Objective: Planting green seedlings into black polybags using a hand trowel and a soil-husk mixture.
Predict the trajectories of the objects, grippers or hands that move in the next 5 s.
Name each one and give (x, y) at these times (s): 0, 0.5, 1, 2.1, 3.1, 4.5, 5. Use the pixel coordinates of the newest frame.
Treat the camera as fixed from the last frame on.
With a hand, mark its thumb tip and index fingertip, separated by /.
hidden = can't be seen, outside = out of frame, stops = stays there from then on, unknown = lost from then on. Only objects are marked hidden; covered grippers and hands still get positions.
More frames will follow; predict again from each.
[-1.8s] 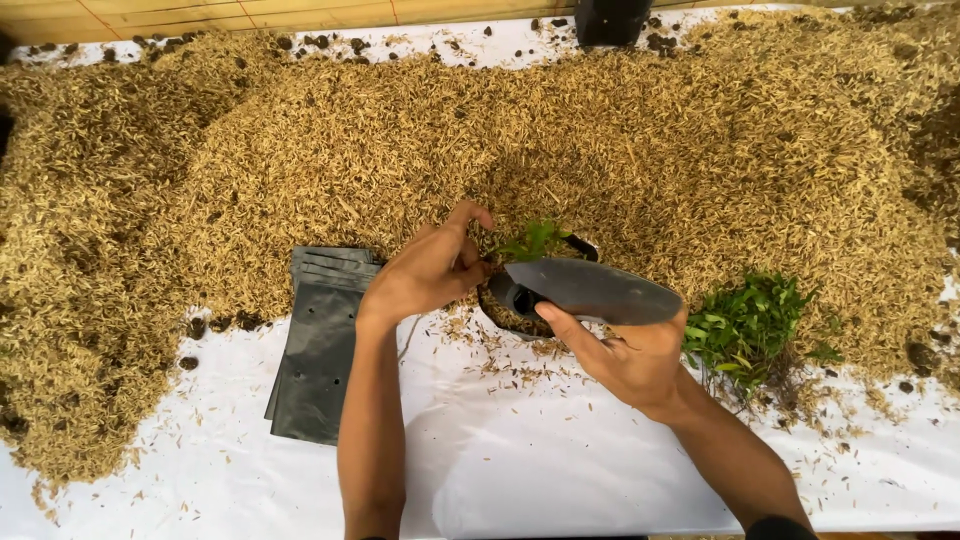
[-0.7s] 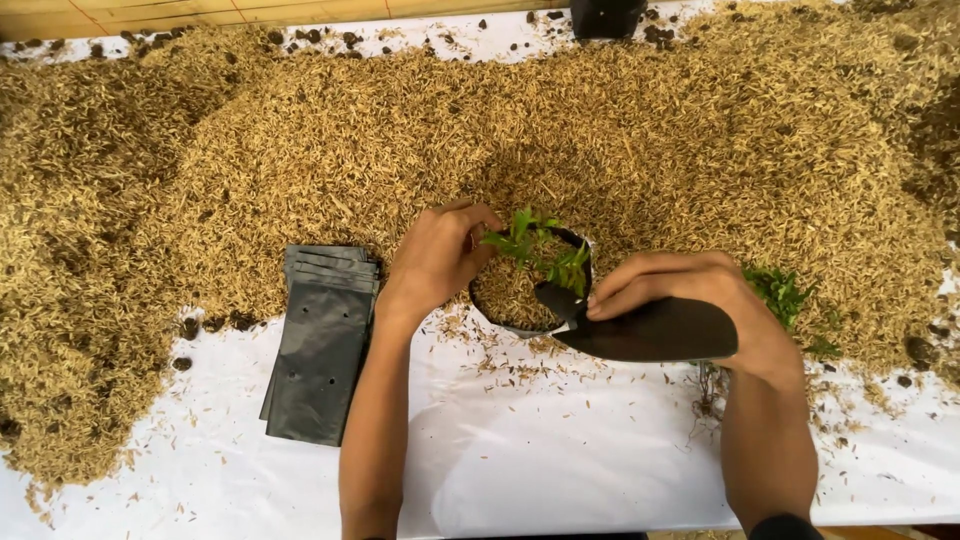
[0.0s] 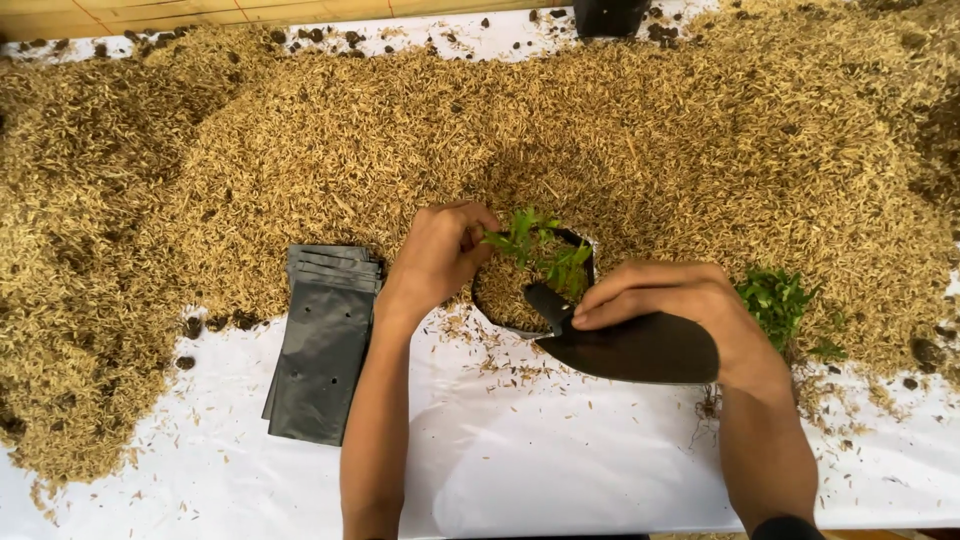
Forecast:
black hand trowel: (622, 343) (607, 348) (659, 318) (680, 186) (674, 186) (585, 224) (642, 237)
left hand: (482, 257)/(497, 240) (468, 270)/(488, 238) (510, 312)/(504, 250) (503, 252)/(511, 235) (499, 279)/(500, 234) (477, 255)/(491, 246) (479, 246)/(490, 235)
right hand: (602, 348)/(582, 329) (586, 354)/(567, 335) (655, 335)/(621, 320) (632, 223)/(624, 226) (646, 220)/(642, 223) (614, 270)/(601, 232) (691, 284)/(659, 237)

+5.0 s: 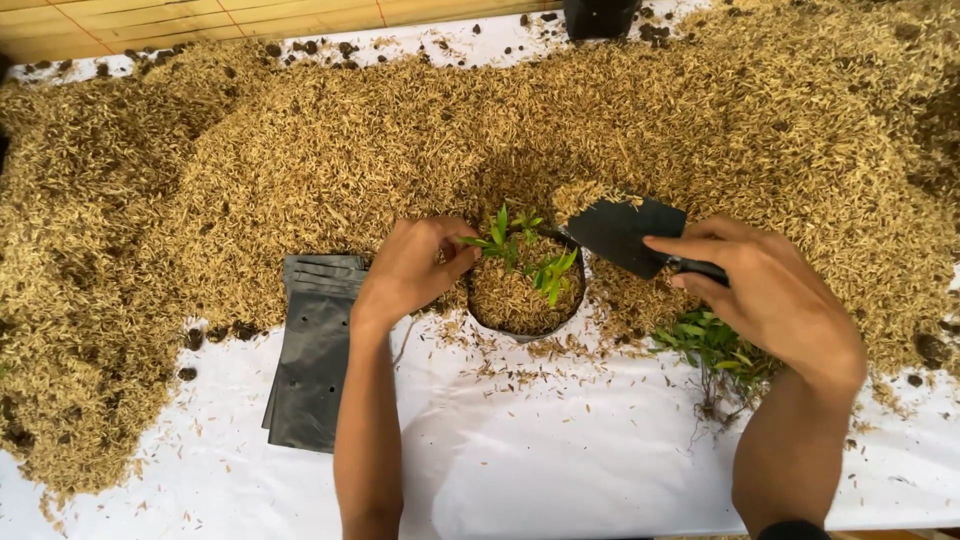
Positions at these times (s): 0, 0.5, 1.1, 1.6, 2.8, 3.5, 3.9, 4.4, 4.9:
black hand trowel: (633, 239) (633, 243) (596, 241) (622, 220) (729, 171) (692, 186) (667, 192) (700, 197) (616, 159)
left hand: (471, 251)/(482, 241) (473, 252)/(483, 240) (470, 260)/(481, 252) (472, 253)/(482, 242) (482, 249)/(503, 240) stops
right hand: (683, 285)/(650, 239) (708, 279)/(673, 248) (649, 288)/(623, 265) (653, 262)/(635, 217) (660, 212)/(665, 172) (616, 204)/(605, 220) (596, 196)/(592, 219) (622, 224)/(625, 253) (579, 238)/(615, 159)

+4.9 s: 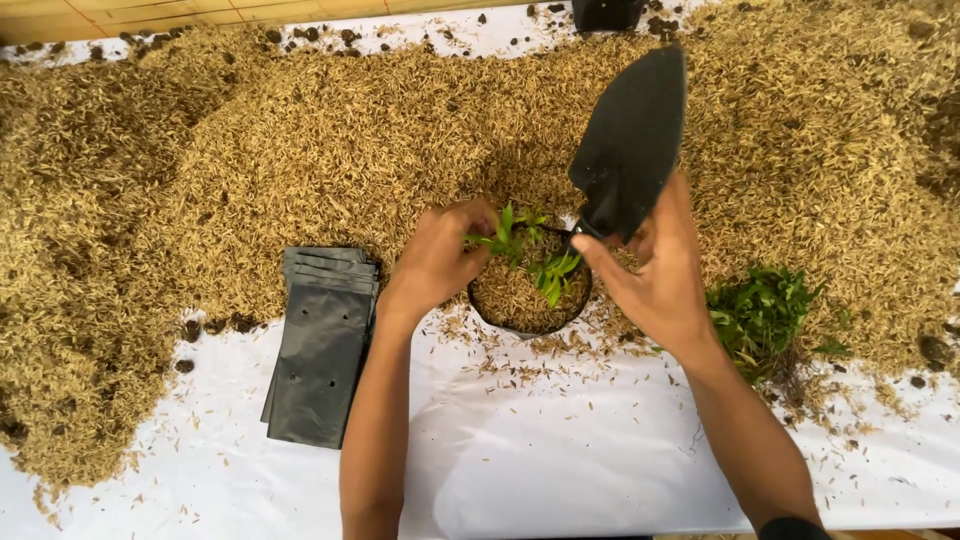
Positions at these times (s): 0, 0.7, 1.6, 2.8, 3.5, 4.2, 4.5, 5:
black hand trowel: (627, 153) (634, 173) (792, 56) (693, 47) (690, 45) (559, 65) (587, 88) (665, 7)
left hand: (486, 253)/(503, 237) (468, 249)/(466, 231) (462, 248)/(461, 233) (466, 248)/(465, 226) (466, 250)/(465, 226) (459, 243)/(460, 221) stops
right hand: (587, 234)/(626, 153) (670, 201)/(662, 194) (822, 82)/(849, 58) (707, 42)/(748, 63) (722, 22)/(743, 28) (567, 65)/(591, 84) (609, 69)/(615, 67) (700, 16)/outside

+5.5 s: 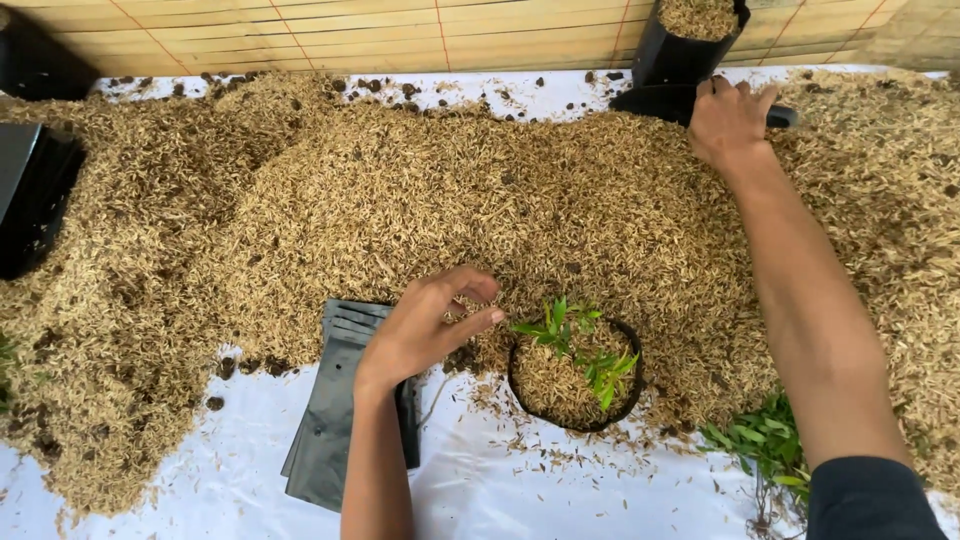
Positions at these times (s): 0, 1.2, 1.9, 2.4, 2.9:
black hand trowel: (672, 104) (836, 135) (684, 428) (661, 416) (704, 488)
left hand: (500, 314)/(499, 292) (503, 322)/(505, 299) (475, 338)/(489, 305) (588, 456)/(491, 348) (582, 437)/(516, 340)
right hand: (707, 131)/(710, 104) (891, 135)/(901, 136) (718, 477)/(729, 410) (682, 473)/(696, 427) (587, 422)/(615, 357)

